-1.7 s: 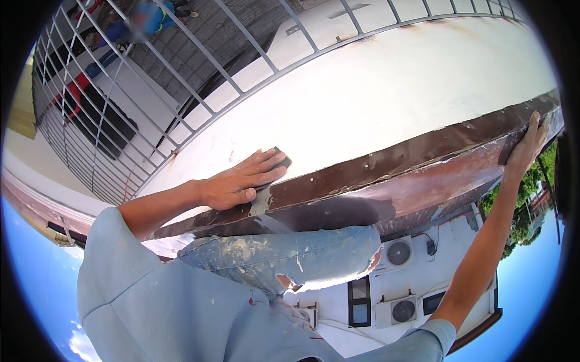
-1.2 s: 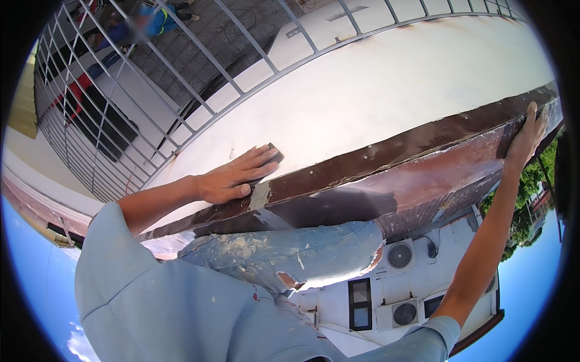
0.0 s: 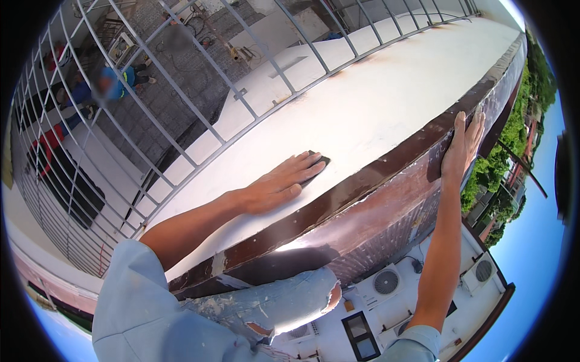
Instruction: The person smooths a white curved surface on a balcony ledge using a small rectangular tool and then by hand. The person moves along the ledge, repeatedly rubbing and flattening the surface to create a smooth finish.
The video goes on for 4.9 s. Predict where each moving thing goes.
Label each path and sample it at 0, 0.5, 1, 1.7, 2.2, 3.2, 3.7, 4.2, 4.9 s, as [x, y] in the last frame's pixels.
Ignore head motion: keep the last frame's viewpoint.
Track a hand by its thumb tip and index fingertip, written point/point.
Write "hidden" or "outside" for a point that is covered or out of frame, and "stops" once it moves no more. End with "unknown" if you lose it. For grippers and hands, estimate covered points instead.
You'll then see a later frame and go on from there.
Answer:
small dark sandpaper pad: [318, 163] [427, 98] [398, 129] [404, 130] [338, 114] [314, 113] [304, 113] hidden hidden
left hand: [306, 188]/[327, 162] [430, 113]/[433, 102] [393, 153]/[404, 132] [411, 149]/[417, 125] [333, 126]/[337, 113] [254, 134]/[252, 129] [302, 121]/[302, 111] [194, 186]/[191, 186] [193, 204]/[191, 197]

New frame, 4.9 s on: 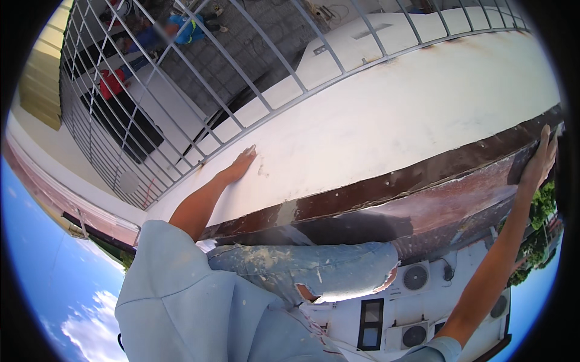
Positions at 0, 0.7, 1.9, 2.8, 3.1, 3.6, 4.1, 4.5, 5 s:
left hand: [262, 148]/[261, 141] [368, 108]/[370, 94] [283, 133]/[284, 131] [254, 146]/[254, 149] [473, 89]/[468, 75] [279, 124]/[276, 124] [411, 65]/[402, 60] [279, 118]/[273, 117] [462, 86]/[454, 72]

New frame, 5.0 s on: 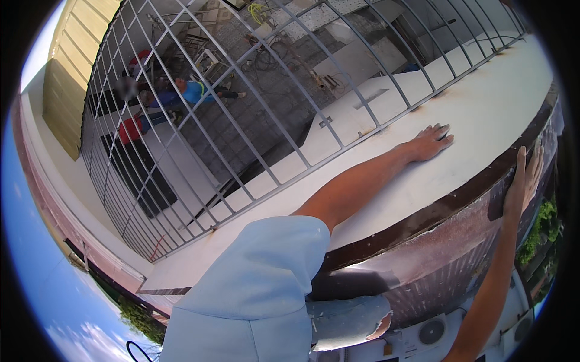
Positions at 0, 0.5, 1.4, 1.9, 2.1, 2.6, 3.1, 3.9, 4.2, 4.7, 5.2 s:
small dark sandpaper pad: [441, 135] hidden hidden [470, 139] hidden hidden hidden [429, 121] [443, 124] [473, 134] [440, 130]
left hand: [444, 141]/[438, 128] [281, 207]/[281, 204] [267, 218]/[267, 215] [464, 148]/[462, 135] [376, 171]/[377, 160] [337, 182]/[339, 176] [366, 166]/[365, 158] [429, 126]/[422, 118] [295, 187]/[290, 184] [476, 147]/[475, 128] [261, 216]/[256, 214]

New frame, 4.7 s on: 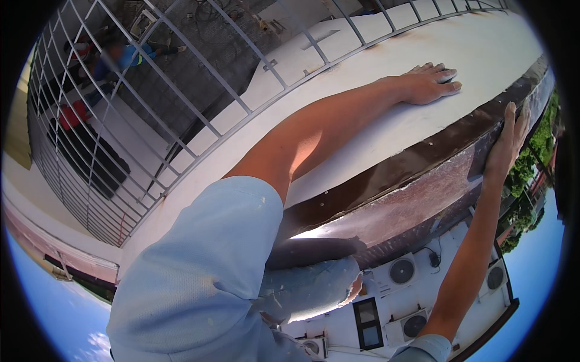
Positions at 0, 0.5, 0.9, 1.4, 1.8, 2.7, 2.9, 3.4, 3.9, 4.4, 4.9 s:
small dark sandpaper pad: [445, 78] [402, 70] [377, 67] hidden hidden [441, 102] [405, 120] [404, 129] [464, 101] [472, 96] [495, 78]
left hand: [449, 92]/[446, 73] [204, 176]/[200, 173] [378, 70]/[371, 62] [202, 177]/[200, 174] [329, 80]/[323, 77] [422, 119]/[433, 101] [387, 145]/[410, 125] [370, 161]/[395, 135] [446, 120]/[456, 105] [460, 107]/[465, 96] [493, 84]/[491, 77]

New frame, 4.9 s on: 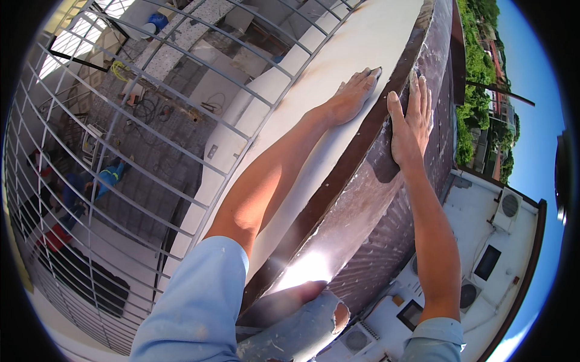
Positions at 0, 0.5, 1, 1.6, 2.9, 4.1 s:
small dark sandpaper pad: [374, 76] [359, 102] [246, 189] hidden hidden [178, 335]
left hand: [370, 86]/[374, 75] [354, 113]/[360, 97] [243, 197]/[245, 185] [266, 134]/[269, 134] [195, 316]/[194, 305] [184, 344]/[171, 329]

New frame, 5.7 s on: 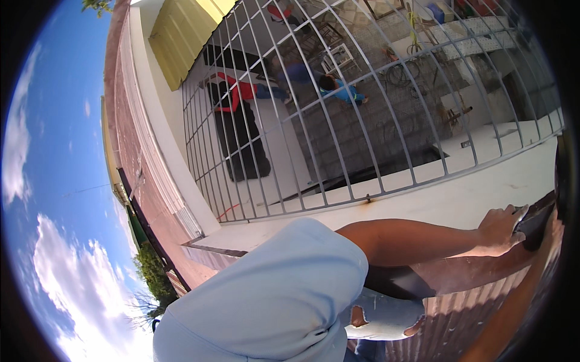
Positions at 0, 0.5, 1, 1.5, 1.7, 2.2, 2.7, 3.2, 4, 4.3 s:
small dark sandpaper pad: [519, 217] [519, 207] [501, 198] [489, 192] [484, 190] [474, 185] [379, 203] [442, 188] [390, 202] [379, 204]
left hand: [521, 230]/[521, 202] [522, 213]/[522, 203] [502, 203]/[500, 193] [405, 203]/[400, 200] [481, 184]/[480, 193] [478, 188]/[478, 182] [386, 203]/[383, 199] [444, 190]/[444, 186] [397, 205]/[400, 200] [381, 208]/[385, 200]

